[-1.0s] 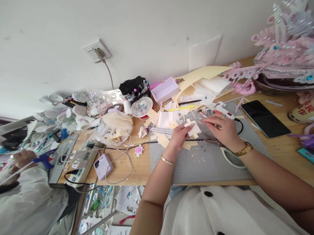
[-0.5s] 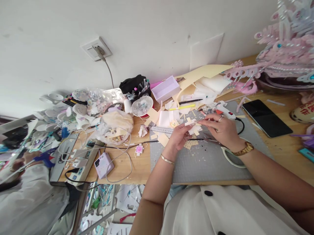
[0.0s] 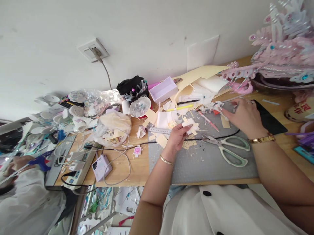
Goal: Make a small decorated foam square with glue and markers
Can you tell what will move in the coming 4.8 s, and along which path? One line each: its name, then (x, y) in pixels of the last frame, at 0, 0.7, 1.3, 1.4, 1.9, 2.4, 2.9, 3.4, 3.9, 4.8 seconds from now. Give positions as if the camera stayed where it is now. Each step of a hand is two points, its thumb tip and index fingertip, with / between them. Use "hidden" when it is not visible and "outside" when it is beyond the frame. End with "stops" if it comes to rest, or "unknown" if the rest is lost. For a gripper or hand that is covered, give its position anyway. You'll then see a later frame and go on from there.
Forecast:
white hot glue gun: (218, 107) (221, 99) (213, 106) stops
right hand: (220, 109)/(228, 104) (222, 108)/(222, 108) (213, 117)/(219, 106) (214, 116)/(219, 105) (217, 113)/(218, 105) stops

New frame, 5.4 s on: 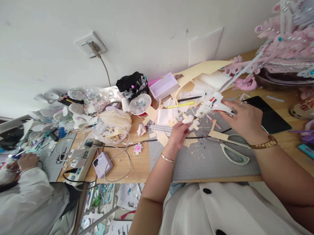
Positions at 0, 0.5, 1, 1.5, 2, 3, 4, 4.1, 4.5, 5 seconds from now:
white hot glue gun: (214, 103) (214, 103) (219, 98) (219, 100) (221, 98) (220, 98) (212, 100) (212, 99) (213, 99) (215, 100)
left hand: (194, 122)/(190, 123) (193, 123)/(190, 124) (193, 122)/(189, 123) (193, 122)/(190, 123) (195, 123)/(191, 122) (187, 127)/(181, 117) (229, 82)/(219, 84) (231, 81)/(220, 85) (231, 77)/(218, 88) (233, 85)/(224, 89)
right hand: (219, 109)/(220, 103) (220, 109)/(220, 103) (219, 110)/(224, 100) (217, 112)/(225, 97) (215, 111)/(226, 98) (215, 111)/(226, 99) (218, 110)/(215, 102) (221, 108)/(215, 102) (222, 107)/(218, 100) (224, 106)/(220, 100)

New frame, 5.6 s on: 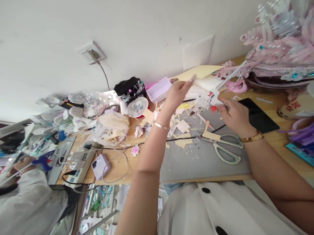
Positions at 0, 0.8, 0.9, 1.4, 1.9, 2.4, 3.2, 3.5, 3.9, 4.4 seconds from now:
white hot glue gun: (210, 99) (209, 102) (208, 102) (209, 101) (211, 100) (212, 100) (214, 100) (214, 100) (212, 103) (212, 105)
left hand: (192, 84)/(189, 93) (189, 132)/(186, 127) (187, 133)/(185, 128) (176, 126)/(175, 119) (181, 123)/(181, 121) (189, 122)/(187, 126) (187, 115)/(185, 120) (184, 117)/(183, 122) (181, 118)/(180, 125) (178, 117)/(178, 126)
right hand: (218, 106)/(215, 101) (208, 114)/(215, 104) (208, 114)/(215, 105) (209, 114)/(215, 105) (209, 113)/(215, 105) (211, 112)/(217, 105) (211, 112)/(218, 103) (211, 112)/(221, 102) (212, 112)/(222, 105) (211, 112)/(216, 109)

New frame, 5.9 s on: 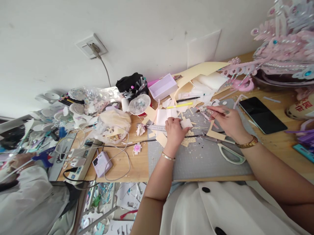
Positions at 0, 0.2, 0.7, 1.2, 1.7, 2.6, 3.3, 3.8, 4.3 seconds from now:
pink craft knife: (211, 112) (209, 115) (204, 116) (202, 117) (201, 117) (199, 119) (206, 114) (202, 120) (202, 122)
left hand: (189, 128)/(180, 121) (187, 128)/(180, 122) (184, 125)/(177, 121) (183, 121)/(177, 120) (182, 122)/(177, 120) (182, 123)/(176, 120) (187, 123)/(181, 121) stops
right hand: (209, 110)/(205, 109) (206, 116)/(201, 116) (203, 117)/(200, 119) (202, 117)/(201, 120) (202, 118)/(201, 120) (199, 120)/(198, 122) (197, 114)/(198, 117) (199, 120)/(193, 123) (198, 122)/(194, 125)

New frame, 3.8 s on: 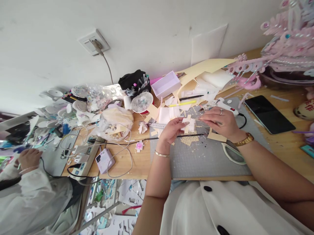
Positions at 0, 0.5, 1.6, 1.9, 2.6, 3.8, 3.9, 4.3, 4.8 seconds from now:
cream cross-shaped foam piece: (189, 124) (189, 124) (189, 123) (189, 120) (190, 120) (188, 119) stops
left hand: (191, 123)/(188, 120) (189, 123)/(188, 121) (189, 123)/(187, 119) (189, 121)/(185, 115) (192, 122)/(188, 117) (188, 120)/(186, 116) (188, 120)/(186, 115) (189, 120)/(185, 115) (189, 118)/(183, 114)
right hand: (203, 119)/(197, 122) (202, 121)/(197, 123) (200, 123)/(198, 117) (202, 116)/(205, 124) (200, 120)/(206, 125) (197, 122)/(197, 119) (195, 125)/(195, 121) (195, 123)/(199, 122) (198, 118)/(199, 118)

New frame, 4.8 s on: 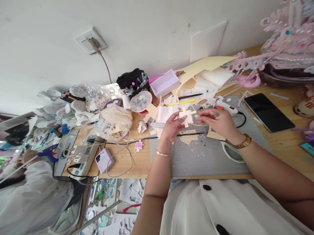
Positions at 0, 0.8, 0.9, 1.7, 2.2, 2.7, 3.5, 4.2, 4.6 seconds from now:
cream cross-shaped foam piece: (187, 116) (186, 117) (186, 117) (186, 116) (181, 114) stops
white hot glue gun: (223, 104) (223, 104) (223, 104) (223, 104) (223, 104) (220, 103) (214, 97) (209, 101) (209, 100)
right hand: (197, 116)/(198, 117) (199, 118)/(192, 121) (199, 118)/(192, 121) (200, 117)/(193, 119) (200, 119)/(196, 120) (217, 110)/(227, 103) (213, 109)/(219, 98) (211, 109)/(214, 100) (213, 108)/(214, 100)

